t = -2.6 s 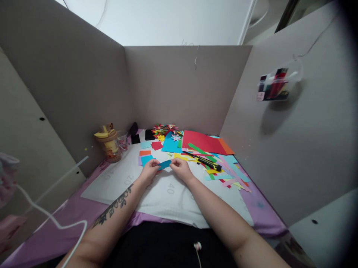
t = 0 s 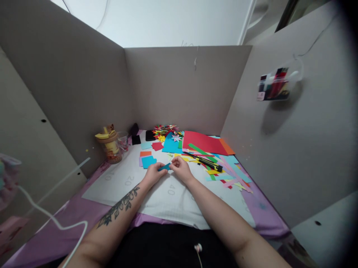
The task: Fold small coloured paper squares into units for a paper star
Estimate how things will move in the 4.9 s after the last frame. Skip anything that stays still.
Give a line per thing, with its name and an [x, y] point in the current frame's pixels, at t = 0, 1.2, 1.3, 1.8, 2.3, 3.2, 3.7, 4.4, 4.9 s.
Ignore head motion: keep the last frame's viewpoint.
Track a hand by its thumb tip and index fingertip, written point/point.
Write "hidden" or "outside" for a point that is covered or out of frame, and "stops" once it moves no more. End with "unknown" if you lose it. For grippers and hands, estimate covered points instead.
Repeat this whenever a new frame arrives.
left hand: [166, 171]/[167, 169] [167, 170]/[167, 170] [167, 170]/[167, 169] [167, 169]/[167, 168] [164, 169]/[164, 167] [163, 167]/[161, 165] [164, 168]/[164, 164] [158, 169]/[163, 168] [161, 175]/[166, 177]
right hand: [171, 166]/[173, 162] [170, 168]/[170, 163] [170, 168]/[171, 163] [170, 166]/[173, 159] [173, 163]/[176, 157] [177, 157]/[178, 160] [170, 167]/[168, 167] [167, 173]/[165, 176] [170, 175]/[168, 177]

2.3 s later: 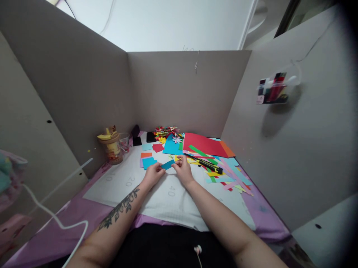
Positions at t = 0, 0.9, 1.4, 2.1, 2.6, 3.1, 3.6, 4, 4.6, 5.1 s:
small blue paper square: [168, 165] [167, 162] [167, 166] [164, 167] [166, 171] stops
left hand: [165, 170]/[165, 168] [163, 168]/[162, 166] [165, 170]/[165, 165] [159, 171]/[163, 169] [161, 177]/[167, 178] [161, 180]/[167, 181] stops
right hand: [173, 164]/[177, 158] [178, 159]/[179, 161] [171, 168]/[168, 168] [167, 174]/[165, 177] [171, 176]/[169, 178] [171, 174]/[171, 176] [170, 172]/[170, 175] [170, 173]/[170, 174] [171, 172]/[170, 174] [173, 172]/[171, 170]

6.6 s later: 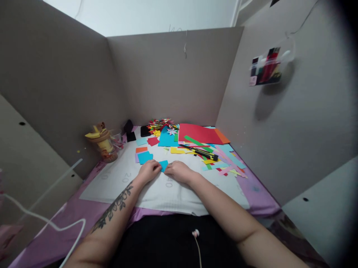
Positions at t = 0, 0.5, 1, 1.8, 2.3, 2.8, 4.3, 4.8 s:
small blue paper square: [164, 165] [164, 165] [164, 165] [163, 165] [162, 165] [164, 164] [167, 164] [166, 157]
left hand: [160, 167]/[161, 170] [161, 167]/[161, 169] [161, 167]/[160, 167] [159, 166]/[160, 166] [158, 164]/[160, 165] [162, 164]/[163, 164] [164, 165]/[165, 167] [160, 160]/[159, 161]
right hand: [167, 174]/[166, 177] [168, 173]/[164, 174] [165, 173]/[165, 175] [169, 173]/[165, 176] [171, 170]/[164, 170] [170, 167]/[166, 164] [167, 161]/[167, 163] [167, 163]/[171, 154]

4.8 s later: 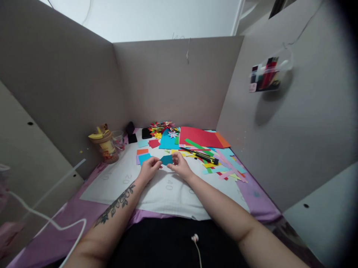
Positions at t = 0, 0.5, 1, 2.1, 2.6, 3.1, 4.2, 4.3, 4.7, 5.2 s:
small blue paper square: [167, 159] [165, 159] [167, 158] [163, 167] stops
left hand: [161, 162]/[160, 163] [163, 165]/[162, 169] [165, 165]/[162, 169] [159, 167]/[163, 167] [158, 175]/[167, 176] [161, 177]/[169, 178] [164, 177]/[170, 175] [165, 177]/[171, 174] [165, 177]/[171, 176] [165, 177]/[170, 177]
right hand: [168, 165]/[172, 156] [168, 164]/[171, 155] [168, 164]/[173, 156] [167, 170]/[166, 173] [168, 171]/[166, 173] [169, 170]/[169, 171] [167, 167]/[169, 168] stops

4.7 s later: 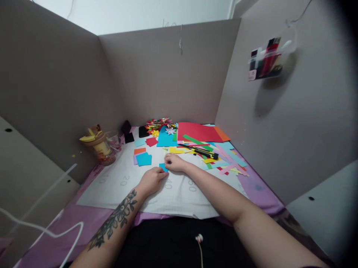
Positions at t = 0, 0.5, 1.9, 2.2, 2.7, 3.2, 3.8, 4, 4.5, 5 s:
left hand: [163, 176]/[170, 175] [163, 177]/[169, 176] [163, 178]/[166, 178] [164, 176]/[166, 177] [164, 176]/[164, 178] [157, 178]/[162, 180] [154, 168]/[157, 161] [159, 166]/[155, 158] [156, 166]/[150, 160] [157, 170]/[164, 161]
right hand: [166, 166]/[166, 167] [166, 165]/[166, 166] [172, 165]/[167, 166] [172, 169]/[168, 171] stops

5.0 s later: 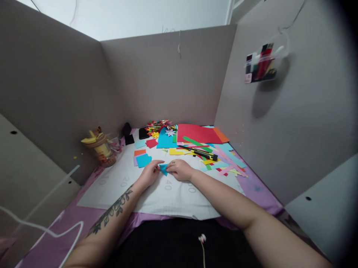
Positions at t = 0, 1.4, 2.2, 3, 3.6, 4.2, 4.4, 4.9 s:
left hand: [157, 172]/[164, 163] [162, 169]/[162, 171] [164, 168]/[163, 170] [164, 169]/[163, 171] [164, 168]/[163, 171] [163, 169]/[163, 170] [163, 168]/[162, 169] [162, 166]/[159, 166]
right hand: [170, 172]/[165, 173] [169, 177]/[167, 179] [171, 175]/[165, 178] [170, 176]/[165, 178] [172, 175]/[165, 178] [169, 176]/[165, 179] stops

